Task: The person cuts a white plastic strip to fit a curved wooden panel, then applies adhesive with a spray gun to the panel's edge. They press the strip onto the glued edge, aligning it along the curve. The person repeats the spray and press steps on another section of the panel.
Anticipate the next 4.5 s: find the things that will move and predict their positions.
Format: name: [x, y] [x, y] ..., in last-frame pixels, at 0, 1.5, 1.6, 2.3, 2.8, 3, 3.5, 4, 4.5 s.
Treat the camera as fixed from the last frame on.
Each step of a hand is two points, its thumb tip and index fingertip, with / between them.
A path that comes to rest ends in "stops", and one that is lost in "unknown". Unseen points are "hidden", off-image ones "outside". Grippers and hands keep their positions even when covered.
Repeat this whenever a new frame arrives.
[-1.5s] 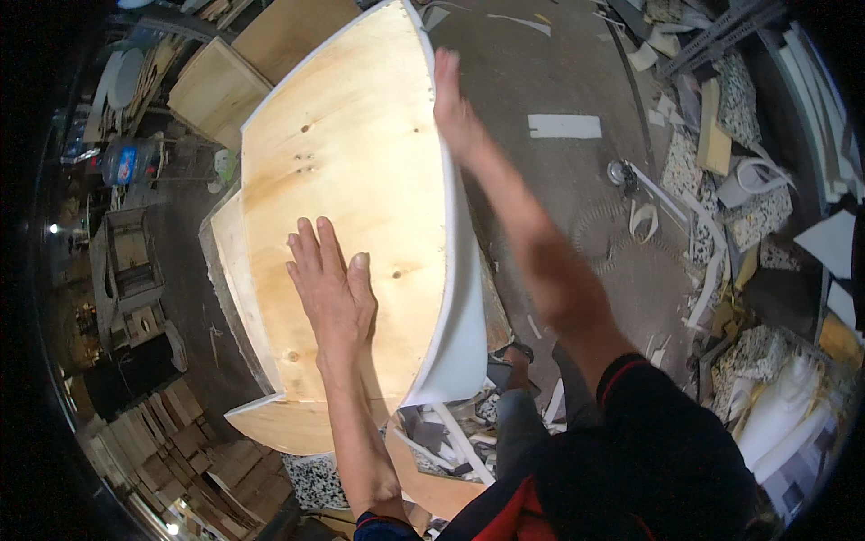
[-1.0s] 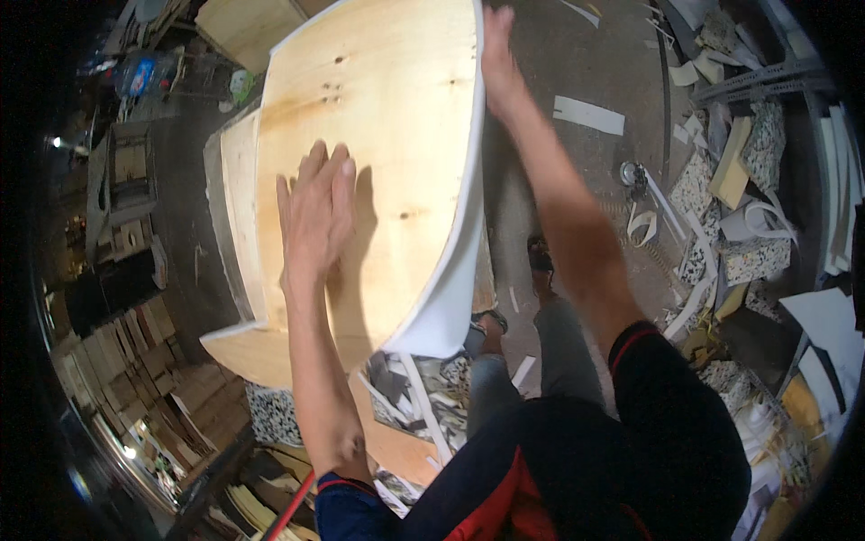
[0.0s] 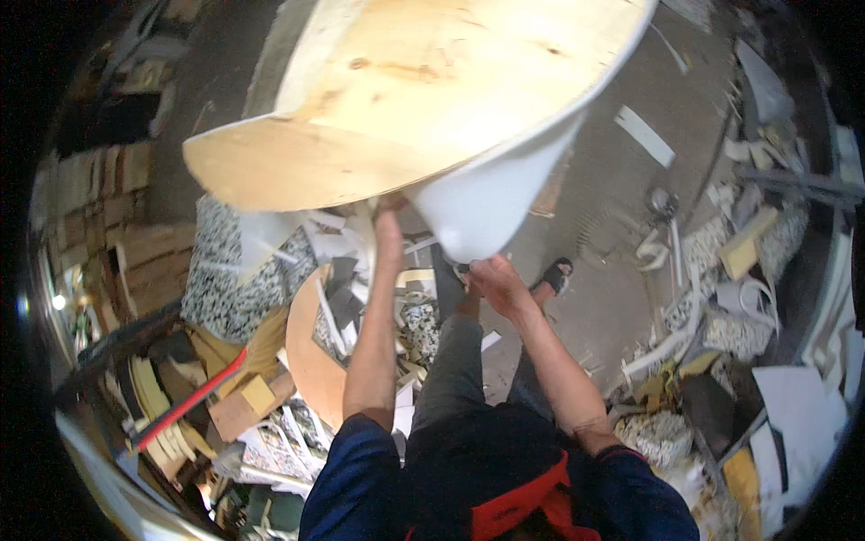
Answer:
white foam strip: [480, 206] [577, 200] [540, 217] stops
metal adhesive spray gun: [661, 203] [661, 203] [661, 203] [640, 257] [582, 370] [512, 393] [498, 403] [499, 385] [513, 304]
left hand: [394, 200]/[400, 187] [597, 277]/[568, 237] [598, 276]/[565, 235] [540, 311]/[531, 303] [376, 336]/[376, 344] [302, 274]/[329, 260] [265, 163]/[297, 156] [279, 214]/[304, 189] [391, 368]/[381, 362]
right hand: [481, 262]/[474, 245] [649, 229]/[661, 234] [650, 221]/[659, 225] [658, 277]/[653, 278] [572, 378]/[591, 369] [532, 389]/[542, 384] [510, 390]/[525, 390] [520, 359]/[539, 342] [511, 283]/[536, 262]

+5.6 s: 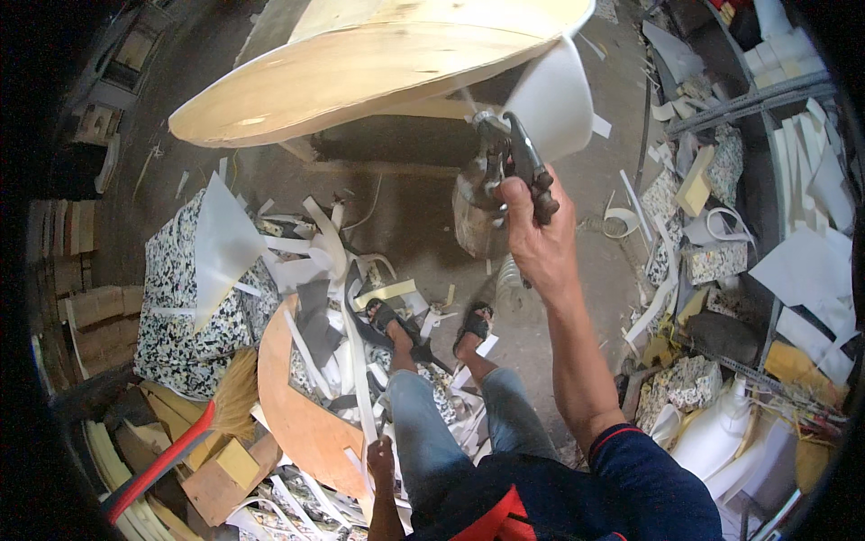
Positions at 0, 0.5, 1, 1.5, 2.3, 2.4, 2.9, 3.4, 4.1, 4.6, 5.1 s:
metal adhesive spray gun: [500, 176] [326, 227] [219, 221] [179, 207] [154, 211] [161, 216] [171, 208] [184, 220] [329, 226] [512, 174] [557, 130]
left hand: [386, 439]/[381, 443] [364, 378]/[358, 383] [379, 351]/[372, 357] [374, 343]/[366, 350] [366, 339]/[362, 347] [365, 340]/[361, 347] [362, 341]/[358, 348] [362, 342]/[355, 349] [382, 347]/[375, 356] [399, 349]/[389, 356] [375, 356]/[373, 362]
right hand: [500, 179]/[508, 171] [339, 248]/[361, 217] [233, 235]/[252, 209] [186, 208]/[207, 189] [166, 217]/[177, 196] [173, 224]/[182, 202] [186, 218]/[193, 200] [204, 238]/[207, 210] [338, 249]/[360, 213] [503, 183]/[521, 166] [553, 118]/[553, 128]

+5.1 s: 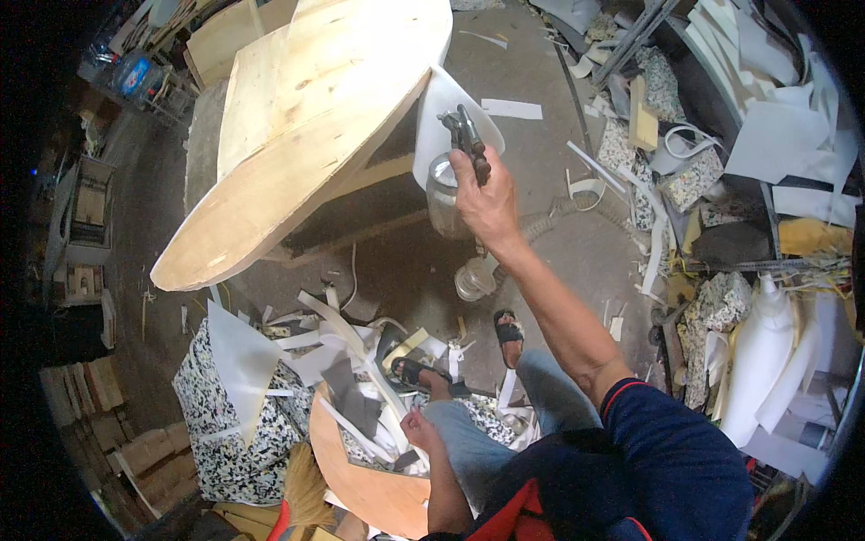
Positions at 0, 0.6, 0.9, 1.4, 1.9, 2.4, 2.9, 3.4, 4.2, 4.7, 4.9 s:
white foam strip: [441, 115] [441, 115] [441, 115] [441, 115] [441, 115] [448, 150] [408, 167] [412, 159] [383, 193] [376, 187] [373, 191]
metal adhesive spray gun: [457, 162] [560, 262] [587, 238] [607, 254] [591, 244] stops
left hand: [412, 410]/[413, 416] [377, 386]/[375, 388] [409, 341]/[408, 341] [497, 324]/[487, 326] [509, 216]/[479, 232] [494, 201]/[422, 184] [390, 250]/[384, 237] [384, 258]/[377, 256] [357, 252]/[354, 243] [350, 245]/[346, 237] [349, 246]/[344, 235]
right hand: [452, 151]/[461, 156] [581, 259]/[582, 269] [601, 225]/[602, 227] [609, 248]/[610, 255] [570, 234]/[586, 211] [487, 278]/[479, 265] [450, 200]/[443, 174] [430, 108]/[447, 71] unknown

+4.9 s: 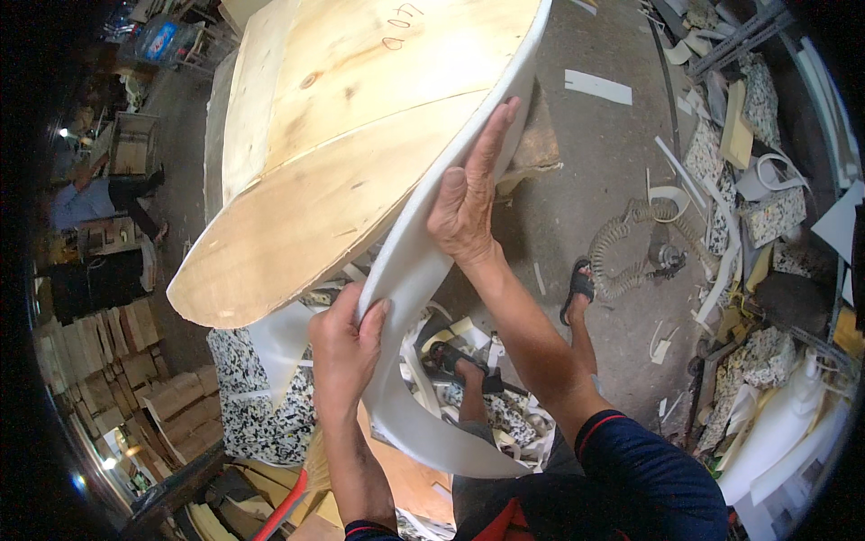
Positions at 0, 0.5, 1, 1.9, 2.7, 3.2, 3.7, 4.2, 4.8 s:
white foam strip: [409, 257] [382, 311] [338, 343] [282, 373] [247, 357] [242, 347] [241, 349] [237, 344] [208, 348]
left hand: [379, 306]/[374, 288] [360, 373]/[356, 357] [329, 362]/[328, 341] [293, 385]/[291, 365] [264, 353]/[262, 335] [258, 341]/[253, 331] [270, 359]/[257, 336] [231, 360]/[225, 352] [215, 341]/[211, 335]
right hand: [443, 174]/[503, 106] [426, 201]/[477, 136] [411, 227]/[463, 163] [362, 284]/[422, 209] [297, 316]/[360, 263] [306, 345]/[307, 324] [355, 282]/[357, 271] [305, 357]/[306, 339] [298, 326]/[292, 315]

